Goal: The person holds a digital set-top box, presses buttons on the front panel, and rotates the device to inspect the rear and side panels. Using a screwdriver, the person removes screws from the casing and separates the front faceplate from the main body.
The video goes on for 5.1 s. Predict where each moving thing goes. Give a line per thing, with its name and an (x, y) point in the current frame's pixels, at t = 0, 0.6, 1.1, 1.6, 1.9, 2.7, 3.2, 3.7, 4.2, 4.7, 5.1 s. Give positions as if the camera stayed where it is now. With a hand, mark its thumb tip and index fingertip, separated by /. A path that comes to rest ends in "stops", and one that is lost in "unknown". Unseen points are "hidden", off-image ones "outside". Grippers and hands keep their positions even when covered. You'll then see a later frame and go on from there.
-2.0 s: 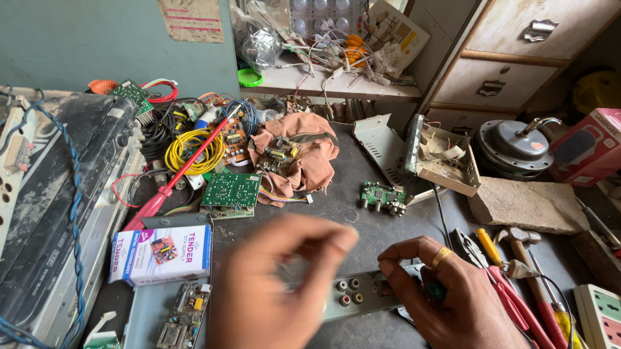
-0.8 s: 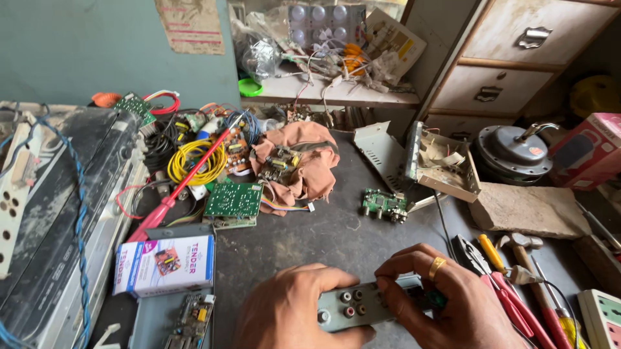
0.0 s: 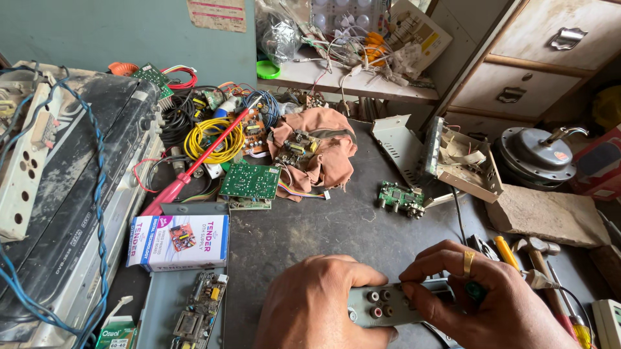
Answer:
green-handled screwdriver: (475, 290) (467, 294) (466, 298) (464, 300) (463, 298) (462, 301) (513, 263) (451, 269) (449, 267) (436, 268) (433, 264)
left hand: (382, 332)/(378, 284) (383, 327)/(380, 286) (380, 326)/(380, 286) (379, 324)/(380, 286) (383, 326)/(392, 273) (383, 318)/(392, 284) (383, 321)/(389, 280) (385, 324)/(387, 275) stops
right hand: (414, 303)/(410, 283) (412, 307)/(412, 290) (409, 302)/(410, 290) (408, 301)/(411, 292) (410, 293)/(409, 279) (413, 300)/(406, 283) (514, 247)/(495, 228) (474, 261)/(494, 247) (477, 264)/(500, 250) (453, 281)/(444, 233) (446, 278)/(442, 220)

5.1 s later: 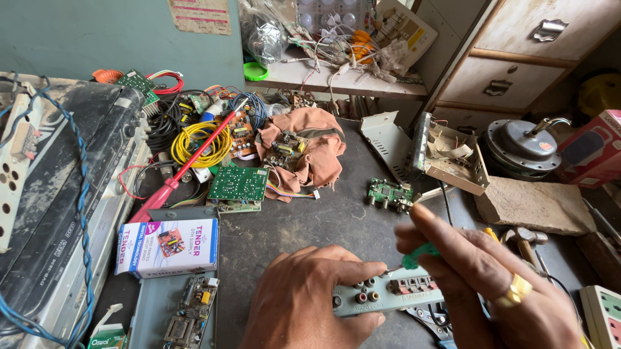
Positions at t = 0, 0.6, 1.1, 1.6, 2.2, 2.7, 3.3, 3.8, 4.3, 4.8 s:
grey digital set-top box: (382, 293) (381, 294) (383, 293) (382, 294) (383, 293) (384, 295) (382, 293) (375, 288) (360, 254) (352, 255)
green-handled screwdriver: (415, 256) (420, 253) (423, 249) (424, 255) (425, 247) (430, 252) (424, 246) (522, 233) (455, 276) (458, 266)
left hand: (374, 320)/(378, 271) (373, 322)/(378, 274) (376, 322)/(379, 274) (374, 322)/(379, 274) (378, 320)/(378, 272) (378, 321)/(380, 273) (375, 325)/(369, 270) (310, 330)/(310, 279) (305, 290)/(310, 236) (310, 308)/(256, 230)
right hand: (429, 269)/(422, 212) (426, 254)/(427, 200) (423, 255)/(431, 200) (422, 256)/(427, 199) (422, 256)/(425, 206) (426, 253)/(433, 198) (423, 254)/(436, 205) (488, 228)/(485, 230) (456, 247)/(447, 243) (441, 277)/(430, 256)

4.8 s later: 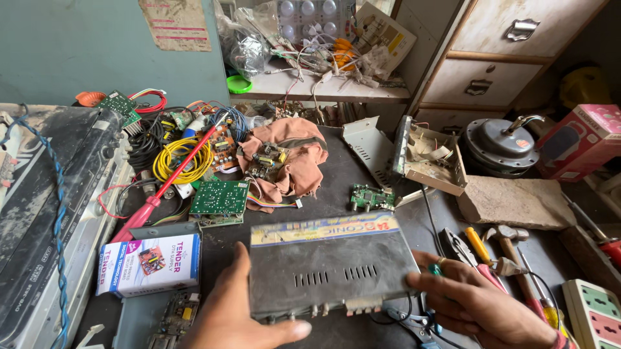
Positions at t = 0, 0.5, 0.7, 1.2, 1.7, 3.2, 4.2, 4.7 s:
grey digital set-top box: (332, 266) (347, 297) (347, 295) (348, 291) (362, 290) (386, 277) (402, 287) (397, 286)
green-handled screwdriver: (435, 270) (457, 302) (456, 300) (448, 284) (428, 298) (517, 250) (535, 271) (554, 266)
left hand: (291, 321)/(236, 246) (304, 324)/(285, 289) (304, 321)/(285, 291) (308, 292)/(290, 260) (299, 272)/(308, 283) (383, 260)/(350, 233) (434, 279)/(383, 249) (435, 278)/(382, 246)
right hand: (417, 282)/(409, 261) (417, 319)/(432, 278) (412, 319)/(427, 277) (415, 296)/(422, 270) (418, 260)/(420, 284) (577, 244)/(599, 184) (562, 263)/(580, 189) (563, 252)/(593, 189)

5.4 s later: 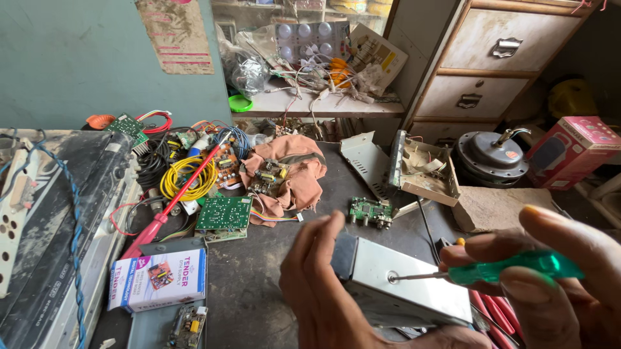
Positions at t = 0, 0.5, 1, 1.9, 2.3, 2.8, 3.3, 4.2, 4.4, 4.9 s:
grey digital set-top box: (388, 289) (392, 285) (390, 290) (409, 296) (407, 300) (270, 272) (295, 281) (292, 235) (289, 240) (308, 238)
green-handled screwdriver: (485, 271) (489, 256) (490, 268) (515, 279) (530, 276) (413, 290) (444, 302) hidden hidden hidden
left hand: (472, 324)/(332, 223) (448, 311)/(349, 212) (487, 329)/(340, 221) (400, 268)/(380, 228) (397, 269)/(377, 229) (262, 272)/(186, 213) (180, 262)/(225, 242) (242, 225)/(231, 236) (243, 225)/(230, 242) (231, 230)/(233, 233)
right hand: (531, 272)/(533, 209) (540, 264)/(546, 192) (534, 272)/(538, 201) (535, 277)/(557, 213) (508, 310)/(524, 253) (375, 291)/(373, 269) (375, 326)/(378, 259) (447, 257)/(441, 249) (431, 265)/(434, 246) (427, 260)/(409, 289)

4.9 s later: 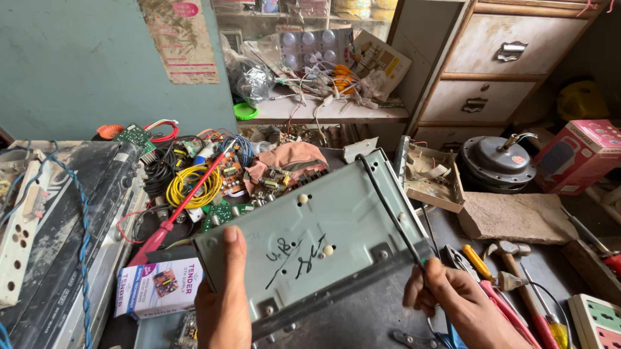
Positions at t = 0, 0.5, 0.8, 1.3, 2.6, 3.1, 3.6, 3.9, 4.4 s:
grey digital set-top box: (310, 244) (371, 325) (345, 312) (282, 243) (324, 296) (334, 298) (344, 301) (353, 303) (358, 309)
left hand: (234, 236)/(237, 239) (314, 288)/(292, 284) (325, 273)/(287, 271) (190, 228)/(190, 221) (294, 318)/(305, 294) (312, 314)/(319, 309) (305, 317)/(311, 284) (334, 342)/(309, 326) (342, 288)/(342, 274)
right hand: (431, 266)/(413, 296) (422, 252)/(428, 270) (416, 265)/(426, 259) (383, 319)/(371, 325) (394, 285)/(386, 275) (405, 276)/(399, 283) (386, 283)/(383, 272) (385, 313)/(378, 301) (401, 269)/(403, 257)

